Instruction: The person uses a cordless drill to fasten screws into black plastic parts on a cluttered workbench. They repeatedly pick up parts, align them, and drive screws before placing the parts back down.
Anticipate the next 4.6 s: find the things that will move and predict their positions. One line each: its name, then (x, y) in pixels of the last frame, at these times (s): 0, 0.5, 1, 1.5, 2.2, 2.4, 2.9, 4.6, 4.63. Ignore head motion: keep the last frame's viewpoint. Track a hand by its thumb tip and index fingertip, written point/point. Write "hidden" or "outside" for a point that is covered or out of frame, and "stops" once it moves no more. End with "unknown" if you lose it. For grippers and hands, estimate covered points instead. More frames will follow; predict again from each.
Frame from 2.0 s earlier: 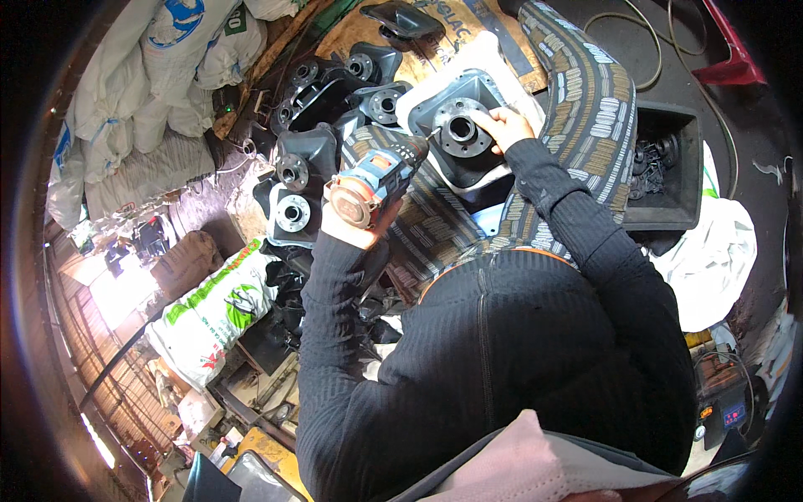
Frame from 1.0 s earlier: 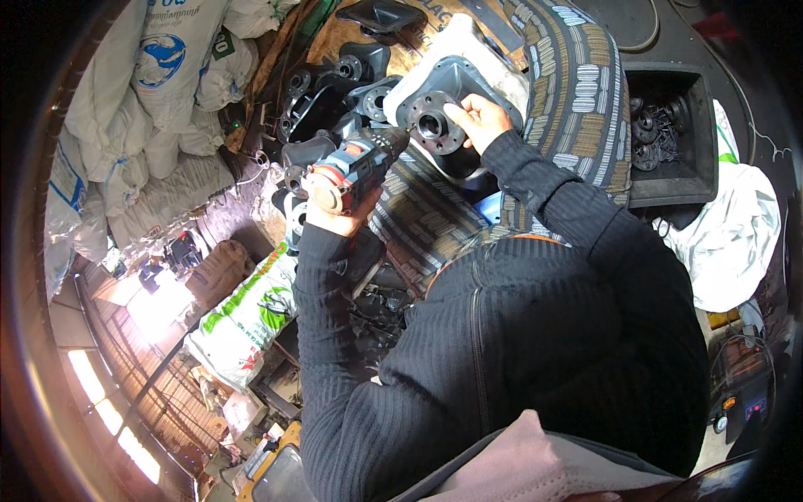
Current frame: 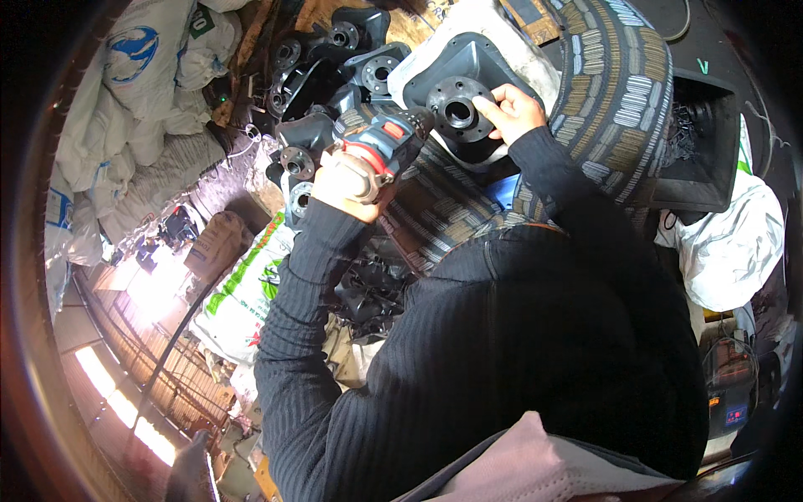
blue and red cordless drill: (379, 148) (403, 232) (413, 234) (420, 239) (435, 249) (412, 239) (397, 211) (447, 251) (450, 251)
left hand: (383, 180)/(375, 159) (429, 252)/(425, 227) (442, 255)/(440, 229) (438, 258)/(436, 235) (443, 277)/(418, 211) (429, 262)/(417, 222) (405, 234)/(398, 200) (460, 269)/(466, 248) (465, 268)/(470, 246)
right hand: (475, 102)/(485, 105) (541, 100)/(500, 91) (522, 133)/(488, 118) (505, 142)/(489, 149) (489, 149)/(472, 157) (488, 148)/(470, 157) (456, 78)/(479, 82) (531, 119)/(513, 96) (531, 121)/(511, 97)

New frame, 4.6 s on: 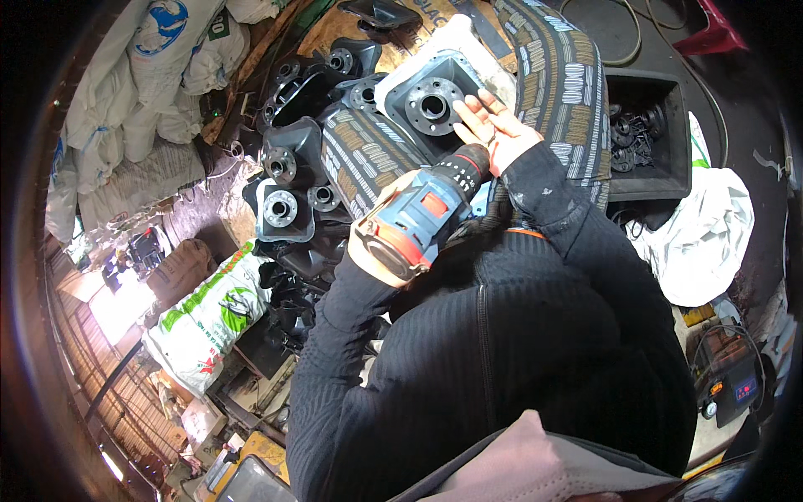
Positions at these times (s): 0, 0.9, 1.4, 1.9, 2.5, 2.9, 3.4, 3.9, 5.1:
blue and red cordless drill: (424, 216) (404, 211) (425, 220) (395, 162) (404, 175) (376, 158) (403, 231) (400, 229) (404, 221)
left hand: (439, 236)/(444, 207) (420, 234)/(430, 205) (412, 215)/(416, 180) (393, 191)/(399, 161) (414, 187)/(419, 162) (393, 183)/(394, 155) (405, 250)/(398, 224) (402, 257)/(387, 230) (401, 242)/(392, 215)
right hand: (496, 111)/(479, 94) (485, 118)/(472, 108) (486, 123)/(477, 110) (461, 104)/(454, 105) (459, 110)/(455, 115) (446, 99)/(446, 98) (594, 216)/(592, 217) (585, 206)/(586, 207) (596, 212)/(602, 218)

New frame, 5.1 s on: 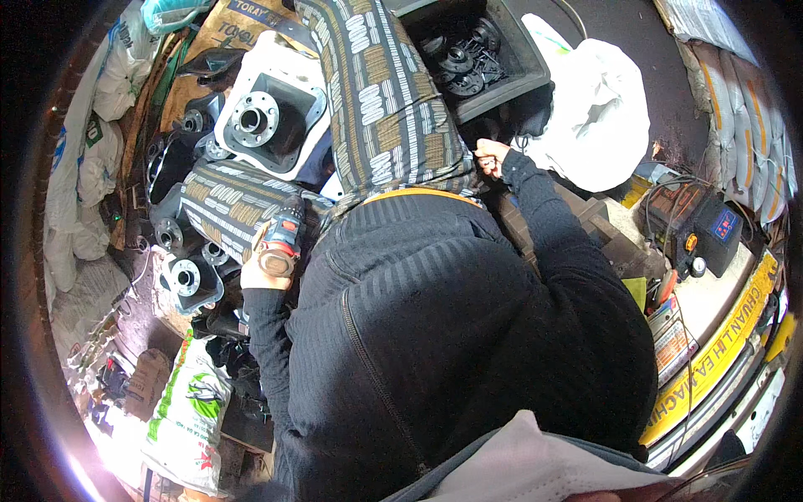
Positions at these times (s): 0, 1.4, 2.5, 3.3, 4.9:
blue and red cordless drill: (282, 238) (264, 223) (229, 243) (196, 261) (287, 222)
handful of small screws: (489, 162) (313, 124) (275, 125) (231, 99) hidden
left hand: (288, 259)/(269, 237) (256, 240)/(246, 230) (220, 267)/(216, 254) (190, 286)/(183, 269) (239, 221)/(224, 191)
right hand: (475, 150)/(484, 152) (289, 90)/(309, 105) (262, 97)/(233, 100) (223, 70)/(186, 77) (274, 129)/(263, 137)

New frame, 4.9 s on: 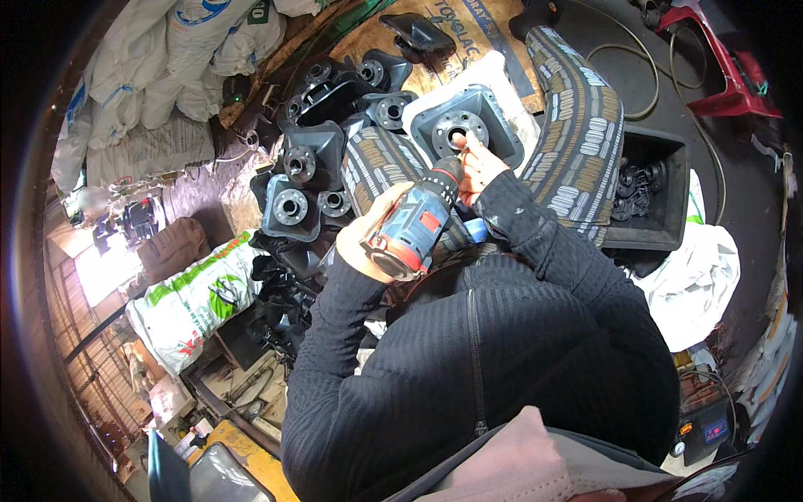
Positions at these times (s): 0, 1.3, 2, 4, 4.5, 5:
blue and red cordless drill: (417, 223) (415, 163) (431, 253) (420, 262) stops
black plastic horn with flange: (462, 131) (469, 118) (460, 125) hidden (437, 59) (437, 59)
black square plastic horn: hidden hidden hidden (446, 340) (396, 303) (346, 125)
left hand: (414, 229)/(409, 189) (383, 135)/(410, 134) (426, 270)/(422, 221) (466, 337)/(452, 338) (426, 308)/(415, 301) (317, 198)/(306, 169)
right hand: (462, 148)/(449, 148) (473, 138)/(470, 141) (483, 113)/(483, 117) (462, 40)/(455, 45) (462, 70)/(455, 68) (656, 157)/(657, 154)

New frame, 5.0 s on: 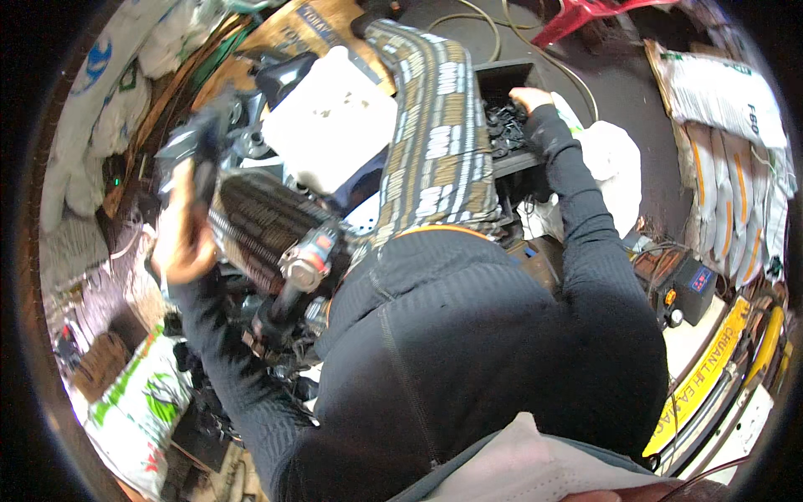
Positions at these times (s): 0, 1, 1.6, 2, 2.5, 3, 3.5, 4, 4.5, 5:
blue and red cordless drill: (307, 261) (307, 261) (319, 253) (243, 242) (260, 218) (258, 226) (278, 232) (227, 181) (211, 158) (218, 155)
black square plastic horn: (203, 144) (308, 131) (308, 131) (308, 131) (308, 131) (308, 131) (308, 131) (307, 132) (302, 122) (305, 124)
round flange with holes: hidden (391, 48) (298, 125) (300, 124) (300, 124) (300, 124) (300, 124) (307, 140) (292, 134) (294, 137)
handful of small screws: hidden hidden hidden (365, 139) (346, 154) (349, 166) (346, 172) hidden hidden hidden
left hand: (191, 227)/(172, 189) (278, 208)/(268, 185) (311, 286)/(299, 231) (275, 269)/(240, 213) (290, 237)/(281, 195) (281, 242)/(278, 196) (302, 271)/(261, 201) (251, 211)/(237, 182) (235, 188)/(222, 158) (232, 184)/(227, 157)
right hand: (507, 89)/(508, 88) (400, 70)/(399, 68) (304, 140)/(303, 136) (360, 115)/(330, 121) (335, 130)/(309, 142) (330, 140)/(316, 146) (321, 146)/(310, 153) (325, 127)/(327, 133) (303, 124)/(314, 133) (304, 125)/(312, 134)

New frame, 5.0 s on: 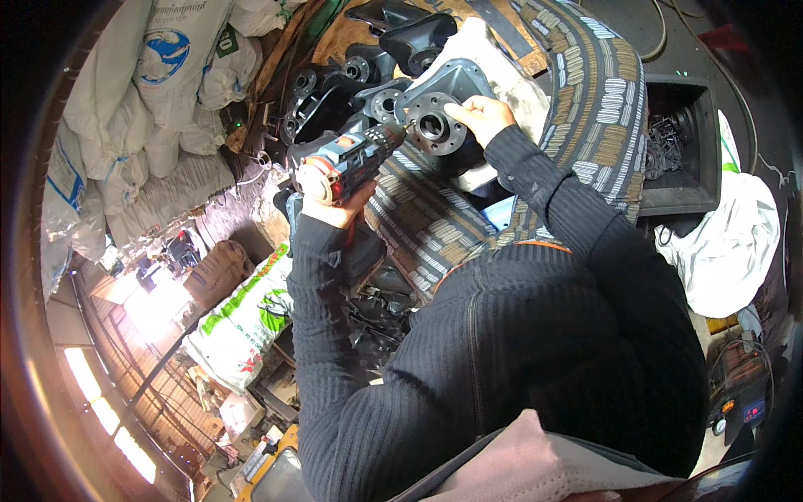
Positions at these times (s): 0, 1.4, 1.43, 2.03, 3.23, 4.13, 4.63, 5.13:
blue and red cordless drill: (345, 163) (396, 234) (402, 236) (420, 245) (400, 180) (410, 175) (426, 236) (403, 234)
handful of small screws: hidden (518, 151) (513, 154) (497, 165) hidden hidden (502, 163) (509, 174)
left hand: (364, 183)/(357, 155) (413, 252)/(410, 227) (419, 258)/(415, 233) (437, 259)/(439, 235) (407, 209)/(410, 180) (427, 204)/(419, 177) (439, 263)/(434, 237) (425, 257)/(421, 233)
right hand: (446, 111)/(456, 118) (504, 119)/(489, 115) (503, 125)/(486, 120) (496, 133)/(471, 120) (466, 143)/(470, 141) (467, 139)/(473, 139) (496, 138)/(469, 135) (483, 146)/(477, 149)

